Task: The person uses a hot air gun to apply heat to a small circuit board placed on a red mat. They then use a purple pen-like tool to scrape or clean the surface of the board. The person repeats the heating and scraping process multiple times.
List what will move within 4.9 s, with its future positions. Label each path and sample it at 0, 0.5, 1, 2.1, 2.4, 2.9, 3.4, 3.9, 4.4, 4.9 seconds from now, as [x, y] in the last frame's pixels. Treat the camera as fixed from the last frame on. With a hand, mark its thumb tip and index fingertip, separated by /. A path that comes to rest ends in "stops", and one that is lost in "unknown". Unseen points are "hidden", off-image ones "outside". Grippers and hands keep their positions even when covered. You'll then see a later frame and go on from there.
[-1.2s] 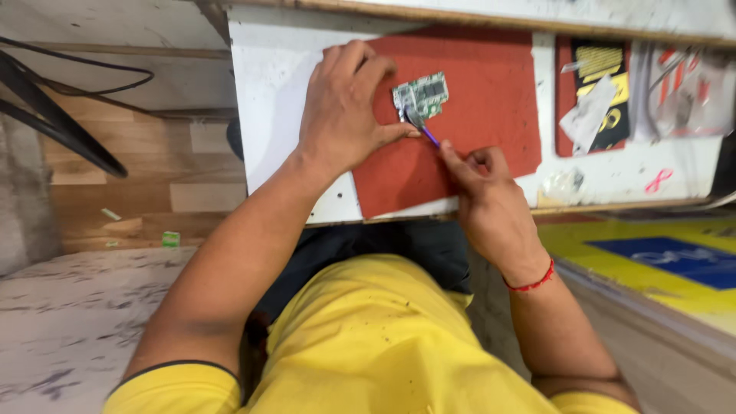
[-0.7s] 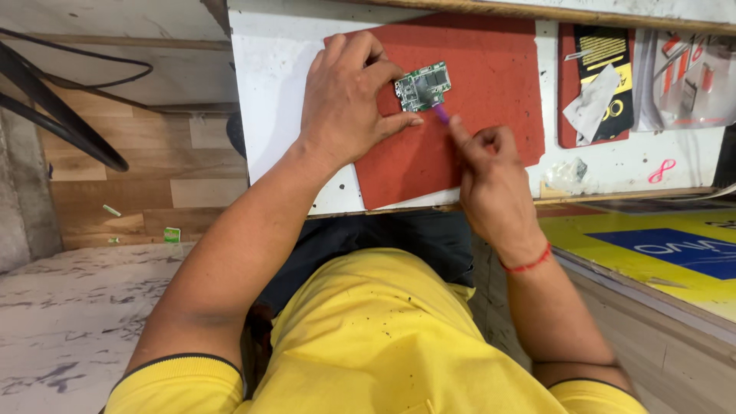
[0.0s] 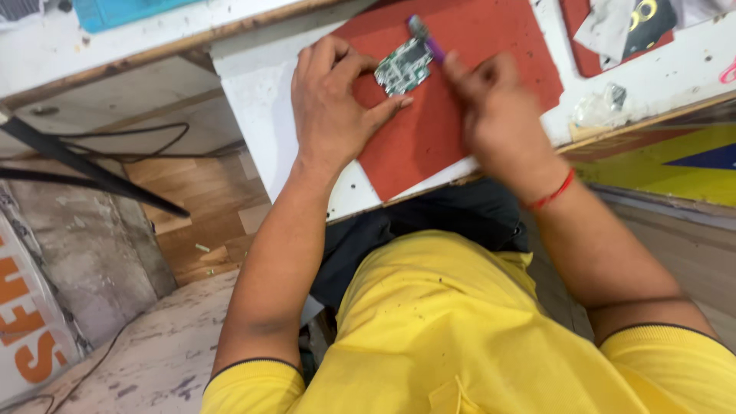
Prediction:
purple-handled cleaning brush: [434, 48] [425, 72] [419, 105] [403, 101] [428, 65] [435, 34] [419, 53] [414, 51] [427, 54] [431, 45]
left hand: [407, 106]/[377, 72] [406, 109]/[374, 78] [402, 111]/[370, 78] [404, 109]/[371, 77] [402, 108]/[369, 75] [610, 370]/[648, 298] [485, 330]/[504, 249] [507, 307]/[538, 241] [400, 81]/[373, 39] [400, 98]/[374, 55]
right hand: [468, 113]/[433, 76] [461, 124]/[431, 92] [475, 132]/[439, 97] [477, 114]/[428, 90] [476, 99]/[438, 73] [475, 75]/[445, 48] [488, 93]/[460, 73] [466, 89]/[430, 49] [485, 103]/[444, 60] [481, 104]/[439, 65]

